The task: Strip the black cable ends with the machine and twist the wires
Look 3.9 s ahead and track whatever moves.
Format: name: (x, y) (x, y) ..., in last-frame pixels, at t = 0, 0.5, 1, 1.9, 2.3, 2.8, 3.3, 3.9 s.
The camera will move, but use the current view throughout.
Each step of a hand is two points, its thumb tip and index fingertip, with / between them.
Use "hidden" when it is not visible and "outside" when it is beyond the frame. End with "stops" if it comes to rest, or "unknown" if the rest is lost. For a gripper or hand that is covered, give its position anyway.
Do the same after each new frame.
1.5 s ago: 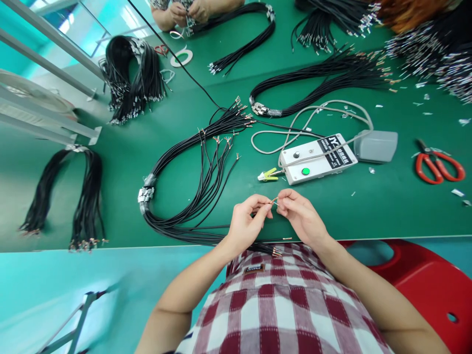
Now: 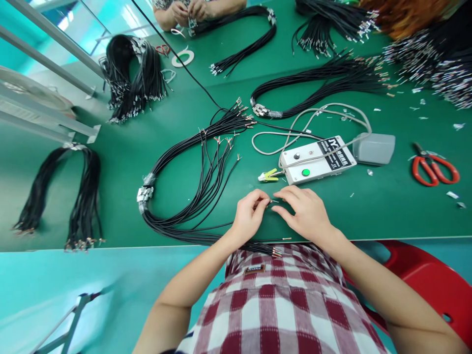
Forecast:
single black cable: (223, 225) (210, 212) (216, 207) (217, 207) (199, 199) hidden hidden hidden
bunch of black cables: (205, 193) (205, 193) (205, 193) (205, 193) (205, 193) (204, 190) (208, 186) (171, 175)
left hand: (268, 199)/(268, 204) (251, 183)/(252, 188) (253, 178)/(255, 183) (251, 179)/(252, 184) (229, 162)/(229, 161) (224, 196)/(224, 194) (210, 188)/(209, 181) (171, 160)/(163, 162)
right hand: (276, 204)/(275, 199) (273, 178)/(267, 178) (271, 169)/(271, 182) (311, 185)/(308, 186) (302, 194)/(301, 196) (295, 201)/(291, 199) stops

